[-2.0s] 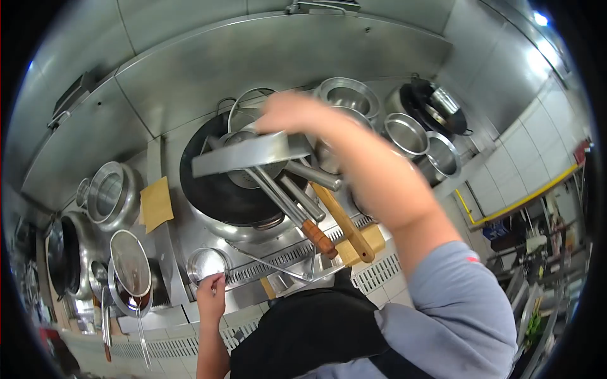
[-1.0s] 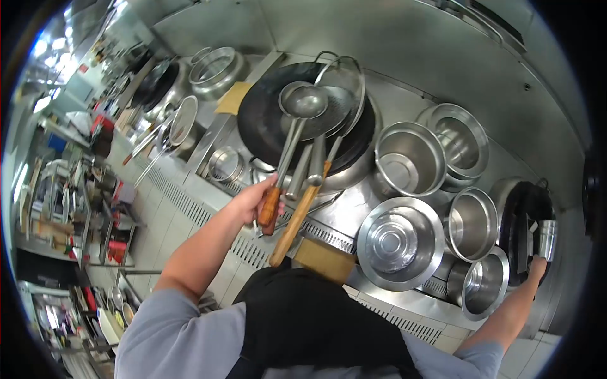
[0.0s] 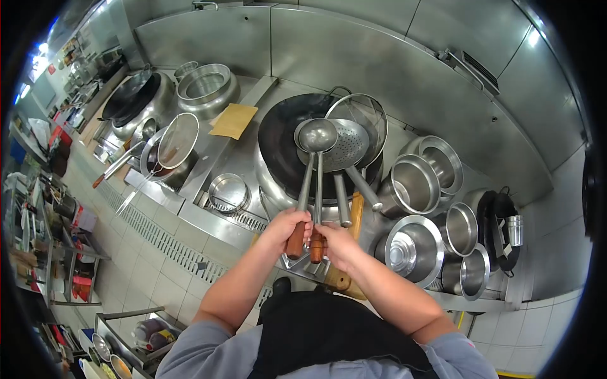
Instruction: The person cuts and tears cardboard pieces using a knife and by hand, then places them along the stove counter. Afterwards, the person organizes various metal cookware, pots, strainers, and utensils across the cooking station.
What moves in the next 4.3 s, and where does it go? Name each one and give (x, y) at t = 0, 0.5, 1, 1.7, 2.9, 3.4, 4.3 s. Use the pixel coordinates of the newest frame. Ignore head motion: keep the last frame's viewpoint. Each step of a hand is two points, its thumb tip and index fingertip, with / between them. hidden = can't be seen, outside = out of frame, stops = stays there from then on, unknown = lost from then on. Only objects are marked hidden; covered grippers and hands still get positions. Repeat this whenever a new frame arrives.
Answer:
ladle with orange wooden handle: (319, 185) (381, 123) (510, 233) (492, 238) stops
ladle with dark brown handle: (306, 185) (299, 182) (306, 181) (305, 173) stops
small wide-rimmed steel pot: (469, 272) (469, 272) (469, 272) (469, 272) (469, 272) (470, 274) (510, 318)
left hand: (307, 214)/(306, 216) (295, 220)/(298, 217) (297, 214)/(301, 215) (309, 220)/(310, 222) (277, 191)/(278, 174) (405, 318)/(411, 302) (434, 200)/(429, 193)
right hand: (317, 223)/(314, 224) (388, 216)/(401, 205) (503, 258)/(503, 257) (479, 220)/(482, 212) (402, 297)/(416, 282) (454, 299)/(467, 292) (509, 333)/(509, 337)

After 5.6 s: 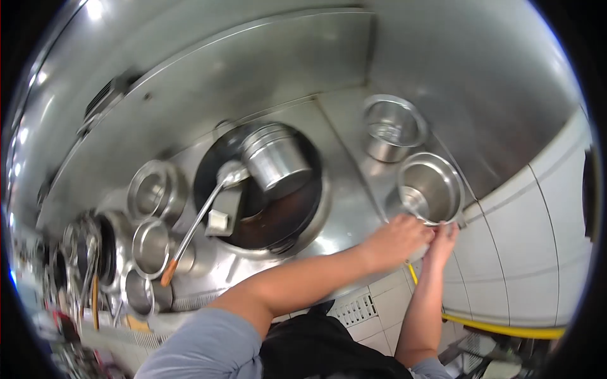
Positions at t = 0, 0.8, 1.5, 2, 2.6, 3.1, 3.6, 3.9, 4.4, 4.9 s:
ladle with dark brown handle: (85, 280) (85, 280) (85, 280) (80, 278) (71, 259) (129, 272) (136, 283) stops
perforated steel skimmer: (91, 255) (91, 255) (91, 255) (91, 255) (91, 255) (87, 257) (60, 250) (78, 233) (275, 206) (182, 245)
straight-sided steel pot: (428, 190) (425, 178) stops
straight-sided steel pot: (158, 248) (158, 248) (179, 263) stops
large wide-rimmed steel pot: (144, 294) (144, 294) (145, 281) stops
left hand: (416, 245)/(426, 233) (146, 327)/(135, 320) (138, 307)/(138, 298) (64, 297)/(62, 293) (70, 308)/(71, 305) (79, 282)/(82, 284) (68, 300)/(67, 286) (87, 328)/(80, 306) (98, 331)/(98, 320) (82, 307)/(85, 308)
right hand: (443, 223)/(453, 222) (153, 310)/(141, 288) (182, 300)/(184, 296) (121, 319)/(125, 309) (69, 310)/(69, 302) (110, 309)/(112, 304) (113, 311)/(112, 298) (85, 295)/(88, 289) (249, 226)/(264, 225) (174, 226)/(192, 211)

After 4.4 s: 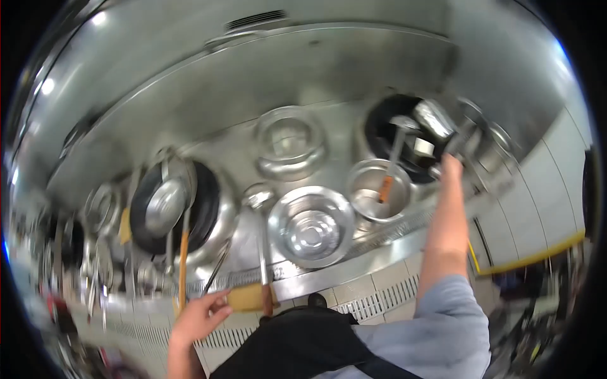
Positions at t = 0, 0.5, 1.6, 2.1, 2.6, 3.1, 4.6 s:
perforated steel skimmer: (465, 137) (434, 148) stops
large perforated steel skimmer: (166, 206) (166, 206) (166, 206) (166, 206) (166, 208) (133, 193) (145, 268)
mesh strainer with wooden handle: (179, 182) (179, 182) (177, 103) (302, 144) (297, 180) (292, 182) hidden
black wok: (171, 206) (171, 206) (171, 206) (171, 206) (171, 206) (171, 206) (184, 128)
left hand: (230, 311)/(228, 291) (155, 282)/(155, 284) (168, 319)/(176, 317) (180, 302)/(189, 302) (163, 243)/(170, 249) (129, 279)/(121, 272) (148, 352)/(154, 354)
right hand: (444, 152)/(446, 155) (433, 132)/(436, 127) (203, 237)/(202, 218) (297, 286)/(297, 271) (328, 286)/(328, 286) (290, 256)/(292, 242) (136, 109)/(146, 110)

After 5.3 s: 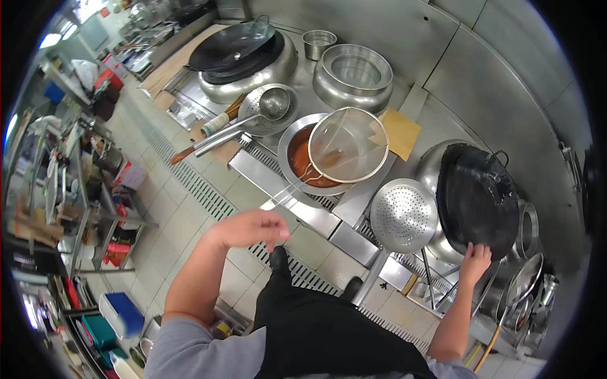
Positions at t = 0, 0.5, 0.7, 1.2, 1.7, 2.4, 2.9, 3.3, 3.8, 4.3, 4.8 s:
steel pot of oil: (321, 156) (321, 156) (323, 159) (321, 160) (326, 146) (393, 108) (404, 118) (404, 117) (403, 122) stops
fine mesh strainer with wire handle: (348, 145) (348, 145) (348, 145) (335, 147) (344, 133) (409, 99) (418, 110) stops
left hand: (286, 231)/(287, 237) (267, 212)/(260, 212) (274, 158)/(273, 157) (289, 128)/(288, 129) (294, 115)/(293, 119) (363, 79)/(363, 84) (379, 89)/(378, 94) (378, 88)/(376, 97) (332, 158)/(332, 166) (318, 241)/(318, 244) (384, 275)/(381, 276)
right hand: (474, 243)/(475, 252) (359, 185)/(359, 189) (360, 181)/(354, 185) (357, 169)/(356, 179) (367, 152)/(371, 165) (440, 108)/(437, 124) (445, 122)/(441, 135) (446, 124)/(441, 136) (439, 199)/(439, 199) (378, 307)/(386, 310) (478, 348)/(486, 347)

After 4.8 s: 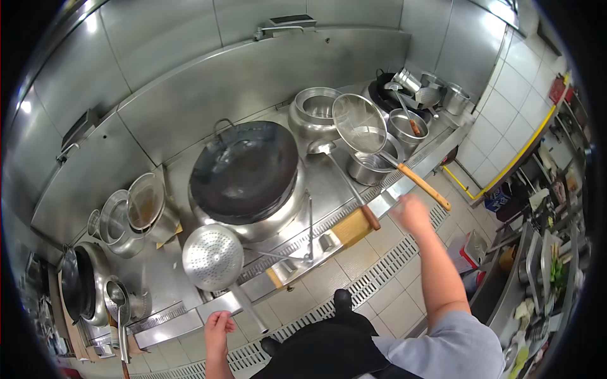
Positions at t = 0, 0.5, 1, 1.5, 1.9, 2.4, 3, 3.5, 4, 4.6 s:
mesh strainer with wooden handle: (359, 124) (350, 116) (221, 62) (167, 128) (140, 176) (137, 196) stops
large wide-rimmed steel pot: (374, 161) (374, 161) (374, 161) (374, 161) (374, 161) (374, 161) (374, 161) (369, 146) (255, 81) (119, 296)
fine mesh strainer with wire handle: (146, 200) (146, 200) (143, 200) (128, 193) (122, 179) (135, 202) stops
left hand: (222, 311)/(227, 311) (200, 260)/(194, 257) (148, 267)/(153, 274) (126, 271)/(132, 274) (118, 260)/(123, 262) (148, 258)/(151, 257) (148, 303)/(157, 300) (242, 332)/(244, 330) outside outside
right hand: (394, 211)/(402, 197) (419, 204)/(422, 200) (306, 179)/(298, 171) (210, 220)/(211, 213) (178, 250)/(179, 247) (164, 264)/(168, 266) (378, 169)/(382, 177) (388, 145)/(391, 150) (325, 89)/(334, 105) (126, 294)/(131, 301)

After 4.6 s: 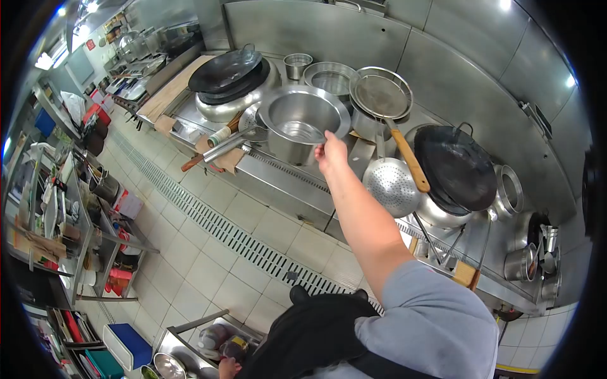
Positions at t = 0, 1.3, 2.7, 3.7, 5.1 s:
small wide-rimmed steel pot: (555, 260) (555, 260) (555, 260) (555, 260) (578, 223)
straight-sided steel pot: (521, 264) (521, 264) (517, 254) (503, 249) (503, 249)
large wide-rimmed steel pot: (303, 123) (318, 154) stops
left hand: (235, 350)/(235, 352) (319, 263)/(317, 256) (460, 292)/(452, 290) (523, 287)/(520, 285) (479, 332)/(473, 336)
right hand: (326, 130)/(322, 138) (443, 284)/(435, 286) (512, 265)/(510, 266) (557, 273)/(554, 275) (579, 229)/(579, 227)

